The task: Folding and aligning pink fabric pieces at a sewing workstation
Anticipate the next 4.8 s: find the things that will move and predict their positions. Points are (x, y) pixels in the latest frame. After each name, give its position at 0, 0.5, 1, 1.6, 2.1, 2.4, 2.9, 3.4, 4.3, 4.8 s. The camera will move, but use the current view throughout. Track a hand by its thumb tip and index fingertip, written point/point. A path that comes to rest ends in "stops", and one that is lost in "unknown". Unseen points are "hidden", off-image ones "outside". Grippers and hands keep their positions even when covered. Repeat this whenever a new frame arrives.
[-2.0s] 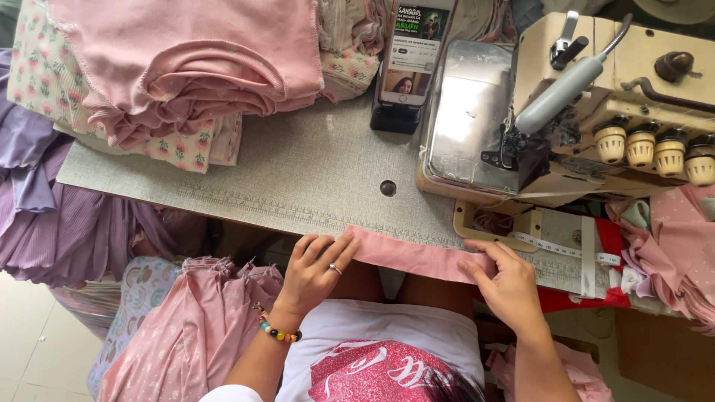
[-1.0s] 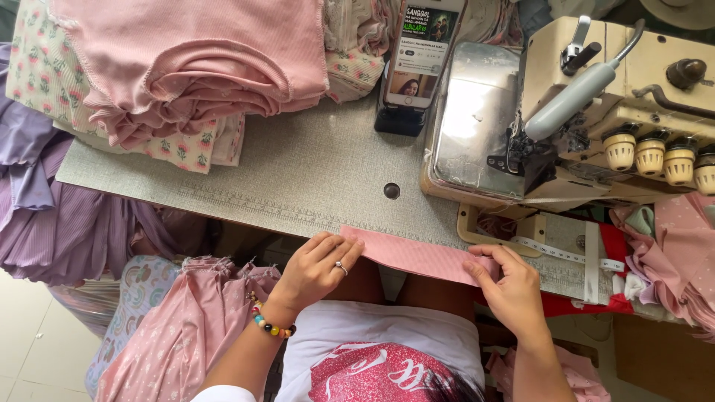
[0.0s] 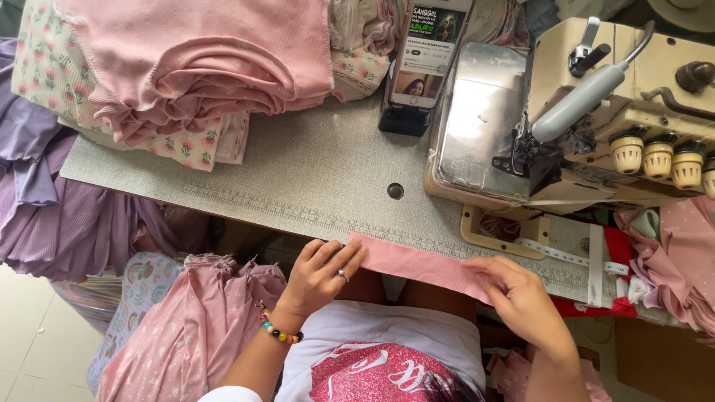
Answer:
right hand: (481, 281)/(462, 268) (457, 273)/(464, 281) (451, 266)/(462, 258) (460, 267)/(460, 261) (465, 268)/(462, 259) (465, 262)/(463, 264) (462, 265)/(463, 268) stops

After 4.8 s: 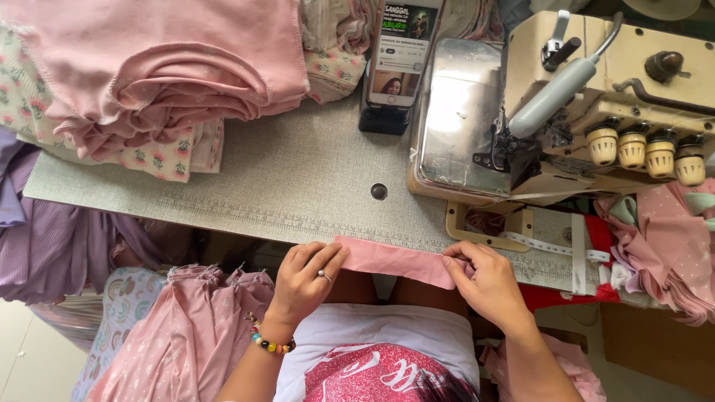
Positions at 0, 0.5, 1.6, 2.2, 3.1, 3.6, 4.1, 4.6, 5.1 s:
pink fabric strip: (397, 261) (397, 261) (466, 178) (471, 169) (500, 166) (528, 207) (531, 199) (483, 296) (456, 284)
left hand: (339, 255)/(345, 251) (338, 256)/(345, 252) (407, 180)/(425, 150) (501, 214)/(515, 175) (492, 202)/(494, 156) (424, 148)/(431, 141) (526, 235)/(540, 216) (498, 265)/(487, 269) (461, 266)/(450, 282)
right hand: (447, 262)/(445, 260) (448, 261)/(445, 259) (511, 180)/(510, 177) (516, 168)/(512, 164) (533, 168)/(541, 164) (522, 214)/(522, 213) (529, 211)/(525, 202) (485, 285)/(480, 272) (469, 279)/(465, 268)

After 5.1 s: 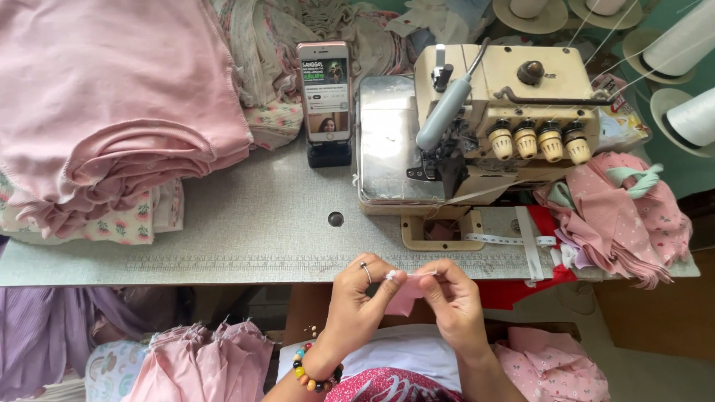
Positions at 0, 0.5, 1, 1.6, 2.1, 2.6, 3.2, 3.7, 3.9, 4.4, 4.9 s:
pink fabric strip: (407, 293) (393, 285) (371, 310) (356, 316) (361, 318) (361, 317) (344, 298) (339, 308) (338, 302) (341, 303) (345, 301)
left hand: (402, 274)/(399, 291) (385, 296)/(382, 302) (364, 300)/(363, 308) (361, 298)/(360, 304) (364, 287)/(365, 286) (370, 298)/(369, 290) (364, 300)/(363, 301) (350, 290)/(351, 289) (349, 291)/(350, 286) stops
right hand: (419, 286)/(416, 277) (392, 295)/(416, 282) (401, 286)/(387, 278) (374, 311)/(369, 307) (370, 298)/(370, 292) (372, 289)/(375, 287) (350, 323)/(335, 267) (346, 301)/(343, 281) (347, 295)/(343, 279) (351, 293)/(348, 290) (352, 283)/(351, 286)

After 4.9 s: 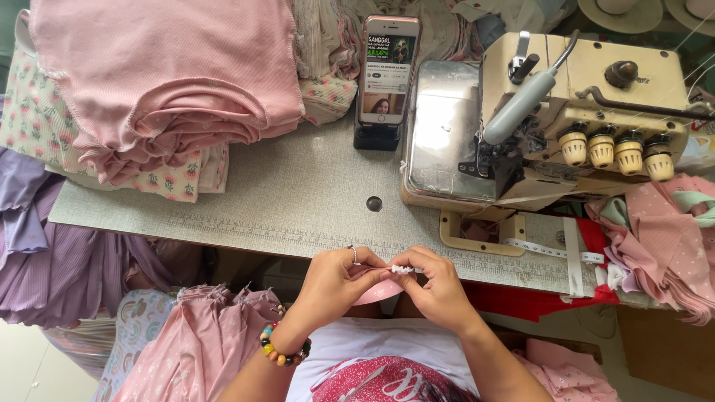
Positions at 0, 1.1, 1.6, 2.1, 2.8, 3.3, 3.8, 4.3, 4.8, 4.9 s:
pink fabric strip: (380, 288) (438, 266) (404, 271) (417, 296) (378, 331) (366, 333) (345, 344) (334, 357) (325, 356) (308, 362)
pink dotted garment: (204, 346) (204, 346) (204, 346) (204, 346) (156, 399) (171, 389) (139, 388) (171, 382) (163, 392) (160, 393)
left hand: (385, 276)/(386, 270) (406, 292)/(416, 305) (359, 302)/(357, 289) (300, 307)/(309, 289) (235, 305)/(234, 302) (186, 303)/(184, 307) (129, 312)/(140, 316) (155, 348)/(155, 353) (172, 313)/(180, 322) (186, 307)/(196, 314)
right hand: (389, 271)/(387, 274) (467, 229)/(462, 218) (449, 248)/(442, 241) (430, 303)/(431, 305) (380, 326)/(386, 318) (363, 326)/(366, 326) (339, 333)/(336, 340) (326, 348)/(323, 354) (318, 348)/(311, 358) (302, 362)/(297, 365)

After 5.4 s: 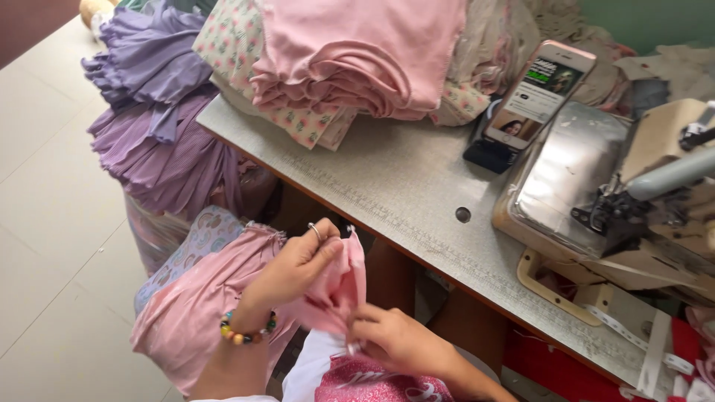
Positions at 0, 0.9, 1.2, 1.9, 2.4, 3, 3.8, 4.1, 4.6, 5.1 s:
pink fabric strip: (354, 346) (568, 304) (529, 282) (474, 271) (462, 302) (456, 289) (459, 237) (461, 237) (457, 239) (472, 251)
pink dotted garment: (330, 290) (478, 245) (463, 228) (459, 219) (460, 222) (460, 222) (460, 217) (461, 211) (459, 214) (467, 207)
left hand: (343, 245)/(335, 255) (440, 214)/(429, 220) (439, 212)/(431, 207) (443, 282)/(461, 261) (461, 295)/(445, 303) (455, 282)/(450, 285) (450, 235)/(446, 227) (449, 241)/(442, 236) (447, 240)/(441, 236) (461, 244)/(454, 242)
right hand: (351, 349)/(353, 347) (565, 300)/(549, 290) (526, 282)/(520, 275) (500, 273)/(491, 260) (473, 306)/(469, 310) (465, 294)/(463, 292) (465, 244)/(466, 237) (461, 242)/(466, 226) (458, 242)/(460, 234) (482, 257)/(486, 253)

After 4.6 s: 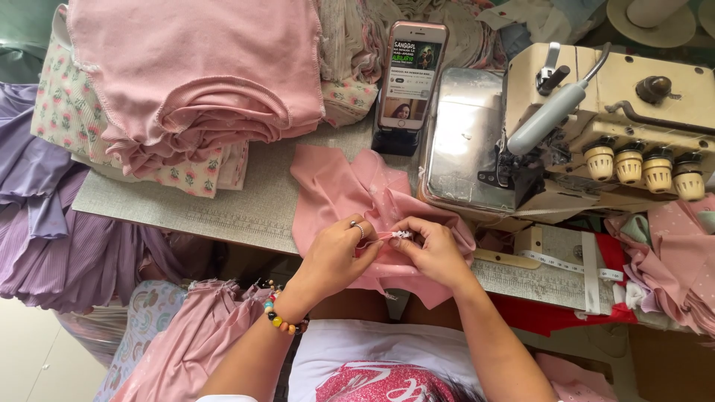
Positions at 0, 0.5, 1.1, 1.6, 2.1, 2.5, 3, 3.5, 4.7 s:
pink fabric strip: (387, 240) (398, 253) (470, 233) (498, 203) (496, 196) (494, 191) (490, 188) (498, 185) (498, 220)
pink dotted garment: (378, 218) (374, 216) (406, 239) (411, 206) (418, 200) (439, 209) (432, 207) (440, 198) (423, 195)
left hand: (376, 245)/(369, 244) (384, 250)/(377, 252) (456, 220)/(457, 214) (492, 176)/(495, 169) (488, 177)/(485, 168) (491, 162)/(483, 158) (483, 164)/(477, 160) (482, 134)/(481, 125) (489, 216)/(473, 226)
right hand: (390, 241)/(390, 232) (410, 254)/(412, 249) (479, 242)/(482, 234) (504, 213)/(513, 204) (505, 208)/(521, 201) (505, 198)/(526, 191) (506, 195)/(527, 189) (509, 188)/(531, 185) (468, 262)/(503, 241)

